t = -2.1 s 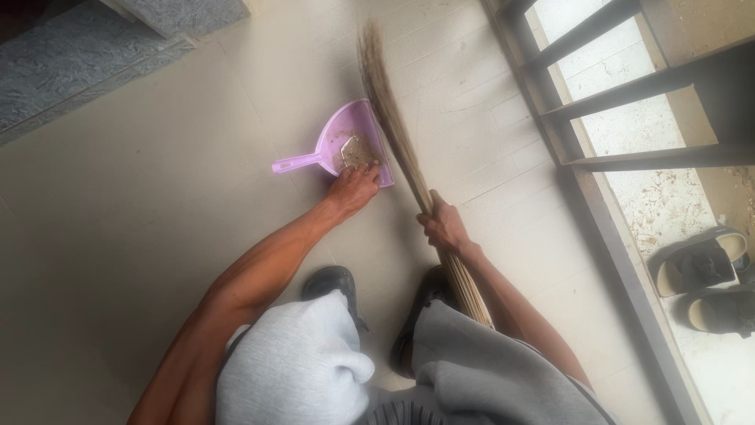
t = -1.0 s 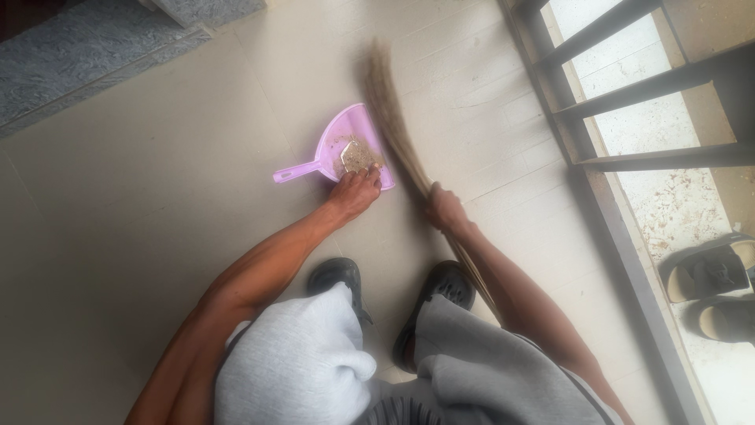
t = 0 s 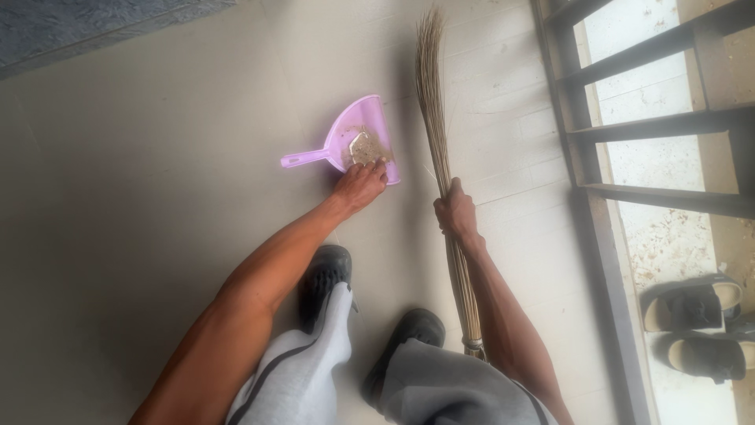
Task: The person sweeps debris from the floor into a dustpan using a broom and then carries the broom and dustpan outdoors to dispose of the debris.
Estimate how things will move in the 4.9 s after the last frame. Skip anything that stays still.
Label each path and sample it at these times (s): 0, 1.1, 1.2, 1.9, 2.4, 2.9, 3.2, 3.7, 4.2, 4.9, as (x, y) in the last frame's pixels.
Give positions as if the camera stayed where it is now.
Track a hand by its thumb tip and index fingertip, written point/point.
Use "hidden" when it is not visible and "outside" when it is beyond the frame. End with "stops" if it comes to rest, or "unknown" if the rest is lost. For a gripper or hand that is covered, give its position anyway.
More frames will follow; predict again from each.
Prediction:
pink plastic dustpan: (356, 141) (343, 153) (349, 153) (350, 154) (356, 146) (323, 120) (320, 122) (330, 129) (340, 142) (342, 153)
straw hand broom: (446, 189) (408, 221) (417, 215) (423, 209) (429, 211) (371, 247) (346, 254) (417, 251) (455, 236) (425, 220)
left hand: (372, 182)/(377, 173) (362, 192)/(368, 188) (366, 189)/(371, 176) (339, 160)/(343, 151) (323, 157)/(319, 145) (295, 141)/(285, 130) (287, 148)/(278, 133) (296, 150)/(289, 135) (304, 154)/(300, 142) (308, 162)/(305, 150)
right hand: (442, 198)/(450, 196) (411, 234)/(419, 227) (418, 232)/(425, 228) (423, 224)/(431, 221) (427, 227)/(435, 224) (378, 265)/(385, 263) (353, 278)/(364, 279) (409, 260)/(413, 269) (460, 242)/(463, 240) (413, 226)/(418, 234)

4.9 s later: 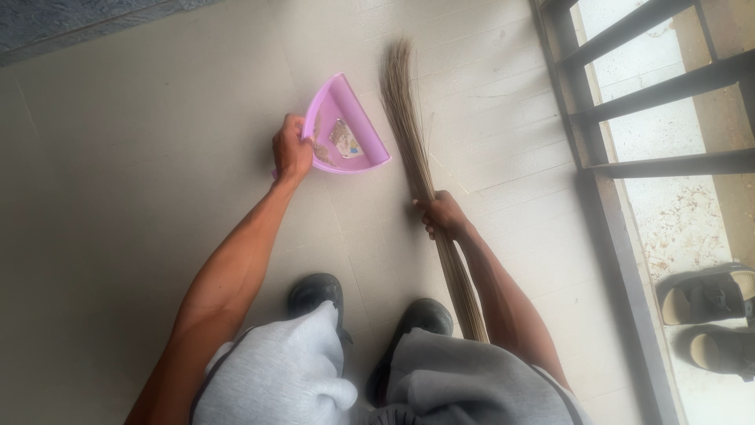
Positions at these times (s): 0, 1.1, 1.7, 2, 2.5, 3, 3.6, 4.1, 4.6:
pink plastic dustpan: (341, 130) (353, 148) (354, 138) (359, 138) (359, 136) (352, 142) (349, 148) (348, 149) (354, 154)
straw hand broom: (428, 195) (476, 186) (474, 199) (468, 197) (438, 193) (427, 200) (439, 197) (427, 196) (432, 187)
left hand: (306, 139)/(304, 126) (337, 154)/(328, 132) (369, 176)/(373, 168) (378, 175)/(377, 173) (376, 174)/(376, 172) (368, 179)/(372, 172) (364, 186)/(365, 184) (369, 185)/(371, 168) (343, 158)/(340, 147)
right hand: (416, 201)/(421, 210) (476, 199)/(478, 199) (470, 216)/(475, 218) (465, 213)/(472, 217) (440, 212)/(443, 213) (426, 221)/(429, 223) (437, 212)/(442, 214) (423, 211)/(432, 212) (418, 209)/(453, 180)

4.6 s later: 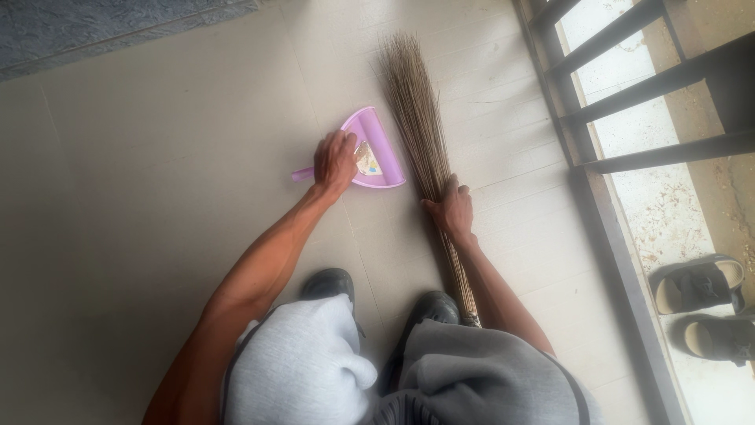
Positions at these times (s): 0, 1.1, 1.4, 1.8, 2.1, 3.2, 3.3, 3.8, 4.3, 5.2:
pink plastic dustpan: (366, 151) (370, 199) (350, 229) (355, 267) (338, 267) (410, 256) (463, 253) hidden hidden hidden
straw hand broom: (438, 183) (474, 158) (479, 170) (469, 253) (507, 208) (630, 198) (709, 211) hidden hidden hidden
left hand: (354, 156)/(353, 144) (336, 229)/(329, 228) (304, 284)/(294, 288) (302, 349)/(291, 349) (283, 356)/(275, 358) (312, 354)/(293, 353) (340, 376)/(324, 369) unknown
right hand: (425, 204)/(456, 176) (469, 209)/(470, 192) (489, 339)/(490, 249) (486, 423)/(477, 336) (505, 422)/(516, 322) (589, 353)/(583, 308) (697, 397)/(675, 334) unknown

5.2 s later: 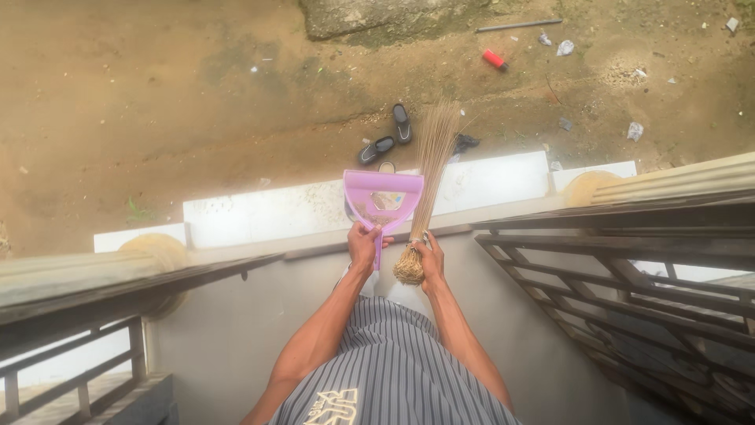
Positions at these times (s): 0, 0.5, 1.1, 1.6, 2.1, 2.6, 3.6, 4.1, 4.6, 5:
pink plastic dustpan: (382, 202) (429, 134) (517, 47) (579, 10) outside outside outside outside outside outside
straw hand broom: (428, 192) (479, 138) (571, 56) (618, 23) (625, 2) outside outside outside outside outside
left hand: (378, 229)/(375, 231) (417, 155)/(417, 157) (505, 66)/(504, 66) (562, 24)/(559, 26) outside outside outside outside outside outside
right hand: (415, 245)/(424, 232) (453, 179)/(461, 173) (542, 83)/(544, 84) (586, 43)/(586, 45) (608, 5)/(612, 18) outside outside outside outside outside

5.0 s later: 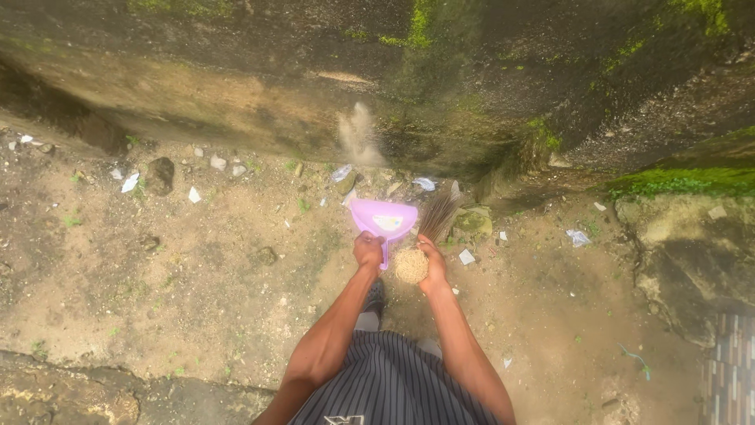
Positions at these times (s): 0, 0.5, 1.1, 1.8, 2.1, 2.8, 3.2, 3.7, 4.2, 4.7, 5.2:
pink plastic dustpan: (383, 221) (411, 229) (516, 355) outside outside outside outside outside outside outside outside
straw hand broom: (428, 231) (440, 255) (532, 411) outside outside outside outside outside outside outside outside
left hand: (383, 238)/(377, 243) (408, 248)/(402, 249) (501, 377)/(504, 371) outside outside outside outside outside outside outside outside
right hand: (421, 244)/(418, 233) (434, 269)/(432, 258) (524, 414)/(528, 399) outside outside outside outside outside outside outside outside

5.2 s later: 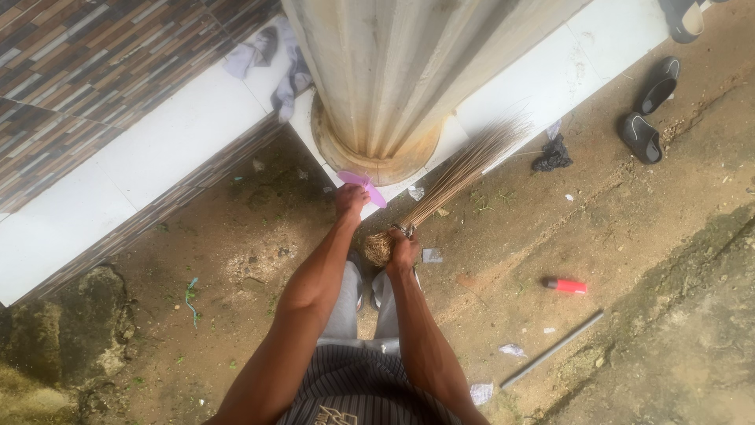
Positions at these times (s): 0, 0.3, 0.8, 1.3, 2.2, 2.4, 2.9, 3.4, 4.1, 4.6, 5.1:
straw hand broom: (442, 191) (440, 196) (418, 223) (441, 266) (511, 212) (542, 198) (594, 184) (618, 184) (591, 136) (685, 119) (693, 94)
left hand: (362, 188)/(363, 186) (366, 195)/(366, 194) (373, 221)/(373, 221) (386, 252)/(387, 252) (444, 233)/(443, 236) (480, 223)/(478, 226) (545, 203)/(534, 208) (566, 186)/(555, 195) (591, 142)/(578, 154) (636, 145)/(621, 155) (642, 165)/(630, 169)
right hand: (392, 232)/(398, 227) (392, 237)/(402, 228) (403, 294)/(401, 287) (410, 315)/(425, 301) (503, 253)/(512, 246) (549, 228)/(529, 226) (576, 235)/(573, 224) (594, 244)/(593, 233) (591, 190)/(589, 182) (679, 170)/(671, 163) (688, 162)/(675, 142)

